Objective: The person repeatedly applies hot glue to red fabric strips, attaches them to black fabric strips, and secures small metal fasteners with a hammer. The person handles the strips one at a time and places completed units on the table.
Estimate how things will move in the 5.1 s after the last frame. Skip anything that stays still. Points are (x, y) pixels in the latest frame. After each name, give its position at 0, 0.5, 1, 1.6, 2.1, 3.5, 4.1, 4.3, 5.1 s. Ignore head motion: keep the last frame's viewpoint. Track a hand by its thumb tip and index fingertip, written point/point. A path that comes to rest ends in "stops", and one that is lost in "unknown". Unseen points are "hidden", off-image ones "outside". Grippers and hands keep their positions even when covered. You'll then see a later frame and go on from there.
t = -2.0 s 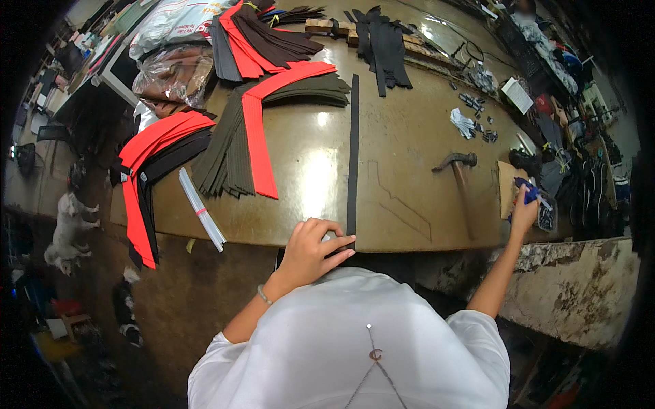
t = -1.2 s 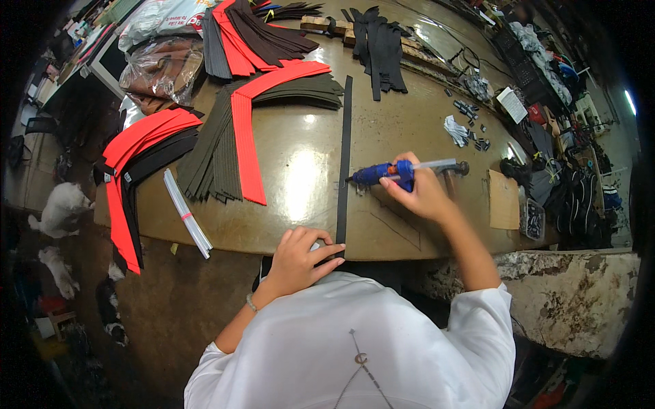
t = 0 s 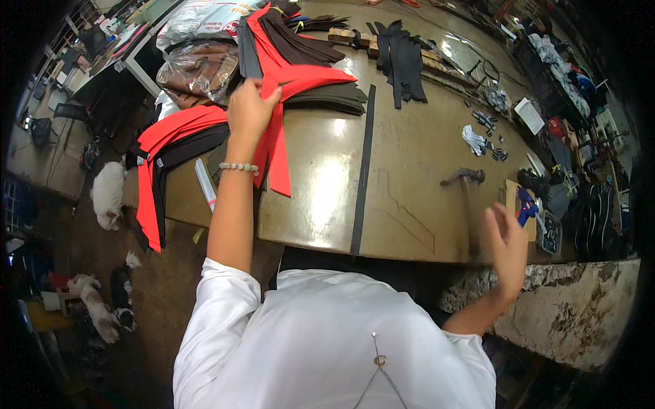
blue hot glue gun: (526, 204) (526, 204) (526, 204) (526, 204) (454, 164) (525, 210) (524, 217) stops
red V-shaped fabric strip: (271, 81) (366, 171) (364, 177) (363, 177) (362, 179) (360, 179) (362, 180) (363, 191) (363, 191)
small dark folded label: hidden hidden hidden hidden hidden hidden (485, 147) (481, 149) (357, 195)
left hand: (286, 88)/(264, 83) (358, 179)/(350, 163) (354, 180)/(342, 177) (354, 186)/(361, 180) (349, 182)/(350, 169) (348, 182)/(347, 175) (348, 186)/(348, 180) (353, 195)/(352, 187) (354, 192)/(345, 187)
right hand: (489, 208)/(497, 204) (373, 172)/(374, 166) (371, 180)/(376, 173) (455, 187)/(458, 186) (460, 180)/(466, 174) (514, 216)/(516, 227) (490, 143)/(492, 143) (478, 153)/(478, 149) (378, 226)/(379, 209)

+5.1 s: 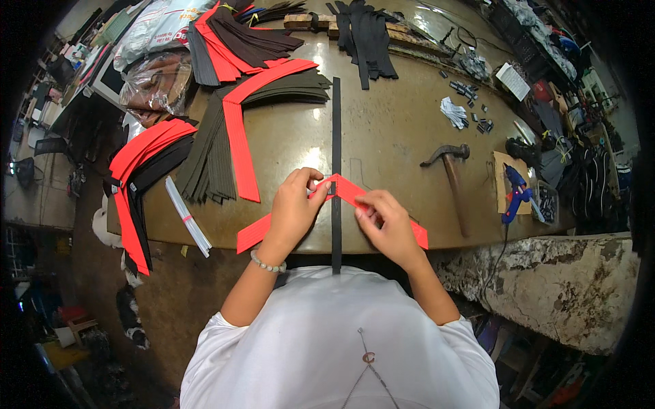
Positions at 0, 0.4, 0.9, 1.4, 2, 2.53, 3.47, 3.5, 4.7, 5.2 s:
long black fabric strip: (337, 168) (335, 168) (337, 165) (338, 163) (337, 168) (348, 169) (347, 166) (351, 162) (334, 170) (346, 182)
red V-shaped fabric strip: (337, 184) (335, 184) (339, 188) (342, 188) (339, 188) (346, 185) (352, 183) (358, 179) (340, 186) (349, 184)
left hand: (327, 186)/(318, 181) (328, 186)/(322, 181) (329, 188)/(326, 183) (333, 192)/(328, 179) (326, 192)/(327, 181) (319, 200)/(320, 193) (334, 201)/(329, 192) (337, 200)/(334, 191) (335, 182)/(330, 173) (334, 191)/(341, 177)
right hand: (358, 219)/(355, 201) (339, 246)/(333, 228) (338, 174)/(341, 172) (337, 170)/(346, 168) (357, 213)/(339, 192) (441, 176)/(451, 174) (447, 177)/(458, 164) (435, 180)/(443, 165) (344, 183)/(326, 157) (348, 210)/(340, 195)

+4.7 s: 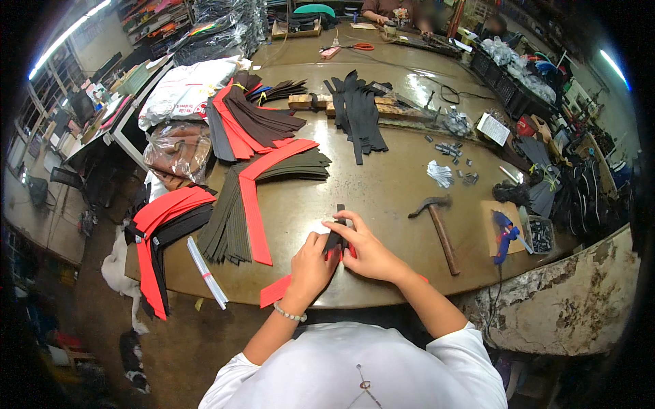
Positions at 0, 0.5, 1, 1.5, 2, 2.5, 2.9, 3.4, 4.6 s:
blue hot glue gun: (506, 232) (506, 232) (506, 232) (503, 212) (377, 230) (379, 259) (512, 224) (509, 232) (509, 232)
long black fabric strip: (335, 237) (345, 247) (348, 266) stops
small white printed label: hidden hidden hidden hidden hidden hidden (301, 263) (333, 274) (353, 262)
left hand: (337, 248)/(332, 240) (337, 255)/(342, 243) (341, 256)/(346, 245) (327, 260)/(329, 250) (328, 270)/(332, 261) (328, 269)/(331, 260) (316, 274)/(295, 232) (337, 283)/(340, 247) (344, 269)/(346, 266)
right hand: (345, 248)/(328, 226) (349, 271)/(342, 259) (385, 305)/(377, 294) (491, 219)/(501, 219) (376, 243)/(389, 220) (378, 271)/(390, 252) (509, 221)/(512, 235) (334, 269)/(337, 264) (354, 269)/(349, 259)

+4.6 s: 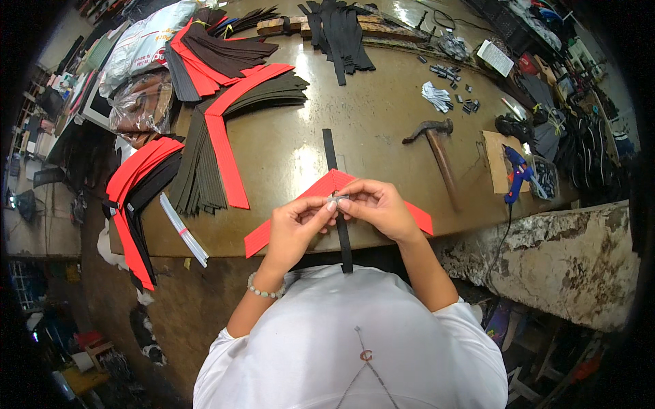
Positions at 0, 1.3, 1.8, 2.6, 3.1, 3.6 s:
long black fabric strip: (342, 225) (342, 225) (342, 225) (331, 200) (330, 161) (317, 157)
red V-shaped fabric strip: (335, 179) (334, 177) (334, 180) (332, 181) (340, 184) (323, 187)
small white printed label: (336, 200) (338, 180) (338, 182) (330, 185) stops
left hand: (331, 206)/(333, 202) (331, 180)/(318, 177) (324, 186)/(319, 180) (328, 188)/(319, 183) (335, 191)/(328, 181) (317, 190)/(316, 175)
right hand: (343, 205)/(335, 194) (341, 180)/(348, 182) (343, 183)/(355, 185) (340, 182)/(344, 172) (335, 151)/(333, 148) (440, 156)/(457, 144)

